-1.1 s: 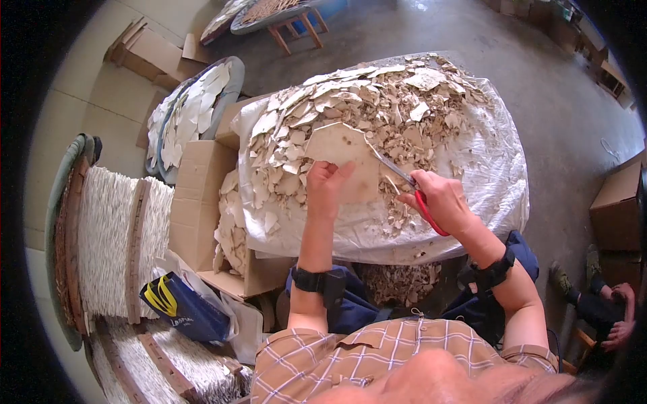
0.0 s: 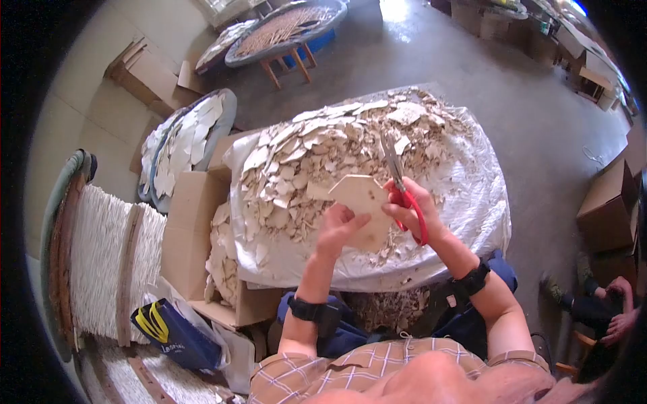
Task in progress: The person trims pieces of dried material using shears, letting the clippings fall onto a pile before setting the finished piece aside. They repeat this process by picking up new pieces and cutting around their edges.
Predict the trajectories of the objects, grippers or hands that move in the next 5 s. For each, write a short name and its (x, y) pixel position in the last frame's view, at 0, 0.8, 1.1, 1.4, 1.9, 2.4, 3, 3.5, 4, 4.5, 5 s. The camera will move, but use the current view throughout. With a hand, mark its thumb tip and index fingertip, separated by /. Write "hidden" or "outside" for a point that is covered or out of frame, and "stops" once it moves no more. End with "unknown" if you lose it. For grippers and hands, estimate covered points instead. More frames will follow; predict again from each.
red-handled shears: (400, 188) (395, 187) (404, 181) (407, 181) (395, 206) (397, 207) (393, 215) (398, 202) (407, 196) (424, 196) (409, 197)
large spotted dried slice: (362, 210) (363, 218) (363, 215) (357, 207) (346, 205) (344, 203) (316, 184) (343, 215) hidden hidden hidden
tapered dried slice: (319, 190) (319, 190) (319, 190) (319, 190) (319, 190) (319, 190) (319, 190) (319, 190) (319, 190) (303, 180) (333, 182)
left hand: (367, 216)/(365, 201) (367, 216)/(370, 206) (365, 213)/(368, 204) (359, 206)/(363, 197) (345, 199)/(348, 193) (344, 198)/(347, 194) (320, 189)/(309, 192) (339, 213)/(345, 207) (285, 201)/(287, 201) (301, 187)/(296, 185) (305, 182)/(306, 180)
right hand: (385, 207)/(388, 191) (384, 207)/(382, 187) (389, 197)/(386, 182) (392, 188)/(393, 176) (384, 220)/(393, 195) (384, 211)/(395, 199) (377, 220)/(389, 206) (387, 204)/(389, 207) (400, 196)/(400, 207) (412, 198)/(413, 205) (391, 202)/(397, 194)

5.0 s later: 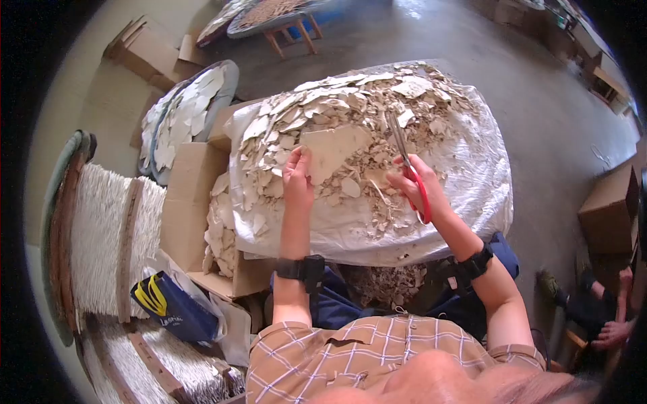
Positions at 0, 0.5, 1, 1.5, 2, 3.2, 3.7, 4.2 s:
red-handled shears: (409, 170) (411, 168) (423, 156) (407, 178) (399, 183) (405, 188) (402, 193) (401, 191)
tapered dried slice: (332, 150) (334, 153) (389, 186) (361, 187) (366, 187) (369, 186) (366, 188) (361, 189)
left hand: (302, 151)/(304, 149) (318, 162)/(311, 153) (370, 209)/(376, 175) (350, 162)/(355, 160) (360, 164)/(361, 159) stops
right hand: (390, 174)/(398, 166) (392, 172)/(398, 165) (409, 171)/(408, 152) (390, 185)/(401, 165) (387, 199)/(398, 171) (391, 199)/(402, 176) (389, 198)/(404, 187) (388, 199)/(401, 185)

